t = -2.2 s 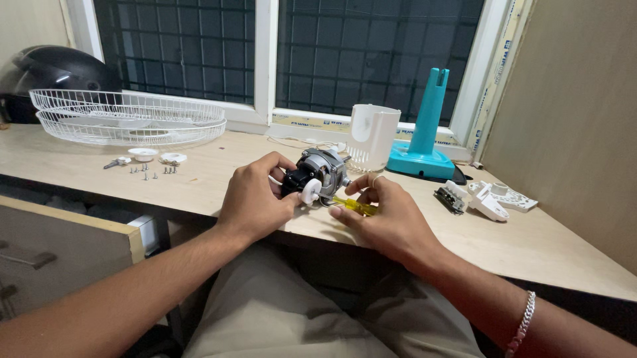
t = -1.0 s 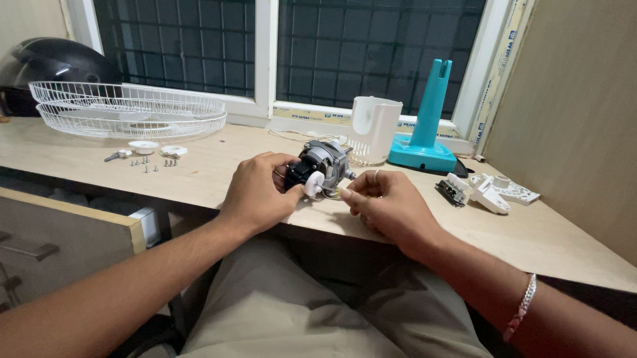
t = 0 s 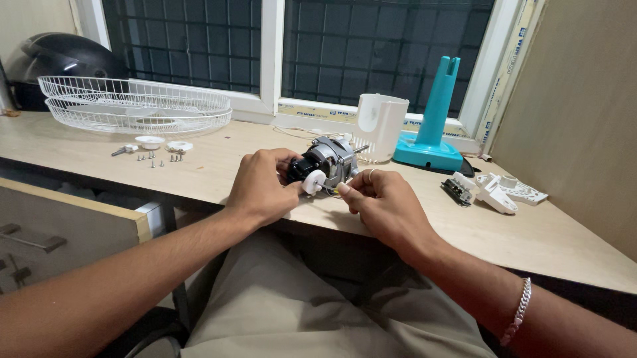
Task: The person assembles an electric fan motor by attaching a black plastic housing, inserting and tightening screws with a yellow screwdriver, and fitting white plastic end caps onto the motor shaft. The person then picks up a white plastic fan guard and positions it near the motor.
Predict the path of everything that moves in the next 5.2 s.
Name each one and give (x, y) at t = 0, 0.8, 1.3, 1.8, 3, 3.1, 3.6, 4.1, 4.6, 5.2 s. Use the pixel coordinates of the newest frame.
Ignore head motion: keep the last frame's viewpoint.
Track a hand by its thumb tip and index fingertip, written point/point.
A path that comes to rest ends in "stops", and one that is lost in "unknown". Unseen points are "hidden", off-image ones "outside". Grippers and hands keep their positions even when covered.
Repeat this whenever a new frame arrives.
electric fan motor with black gearbox: (322, 164) (323, 163) (326, 163) (328, 163) (337, 163) (336, 163) (329, 165) stops
yellow screwdriver: (341, 192) (386, 152) (413, 193) (437, 205) stops
left hand: (302, 185)/(303, 165) (303, 182)/(301, 163) (305, 183)/(304, 150) (317, 197)/(322, 163) (331, 193)/(339, 163) (332, 191)/(340, 163) (301, 167)/(324, 146) (282, 164)/(292, 160) (285, 159)/(293, 165) (289, 169)/(295, 163)
right hand: (340, 188)/(343, 197) (388, 161)/(387, 161) (413, 197)/(416, 194) (359, 195)/(360, 174) (352, 205)/(349, 173) stops

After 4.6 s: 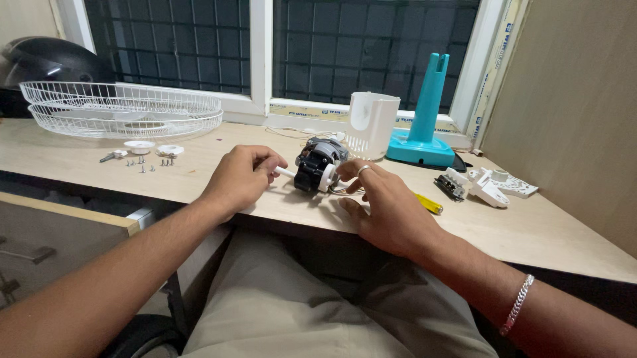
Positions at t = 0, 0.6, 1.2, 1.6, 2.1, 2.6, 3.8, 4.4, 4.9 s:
left hand: (276, 161)/(284, 166) (280, 170)/(286, 164) (281, 162)/(285, 167) (284, 165)/(285, 170) (281, 178)/(284, 166) (289, 164)/(281, 174) (288, 176)/(281, 166) (294, 177)/(282, 173) (295, 173)/(282, 173)
right hand: (344, 207)/(339, 175) (342, 205)/(340, 174) (350, 201)/(350, 165) (350, 201)/(351, 166) (348, 202)/(350, 168) (348, 202)/(349, 168) (356, 190)/(347, 173) (362, 186)/(356, 175) (369, 187)/(364, 173)

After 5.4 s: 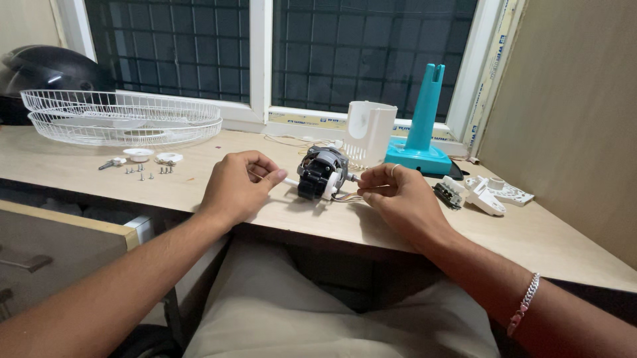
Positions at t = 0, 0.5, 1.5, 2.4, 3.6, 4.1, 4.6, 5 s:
white plastic motor cover: (370, 134) (370, 134) (370, 134) (368, 138) (289, 124) (271, 133) stops
left hand: (282, 174)/(275, 175) (282, 173)/(274, 175) (289, 158)/(276, 163) (272, 134)/(276, 148) (302, 154)/(261, 106) (289, 148)/(243, 121) (289, 146)/(243, 124) (289, 145)/(246, 126)
right hand: (367, 197)/(363, 182) (363, 198)/(360, 184) (376, 181)/(376, 164) (365, 134)/(383, 116) (309, 133)/(318, 105) (328, 132)/(336, 149) (314, 154)/(325, 153) (309, 158)/(320, 155)

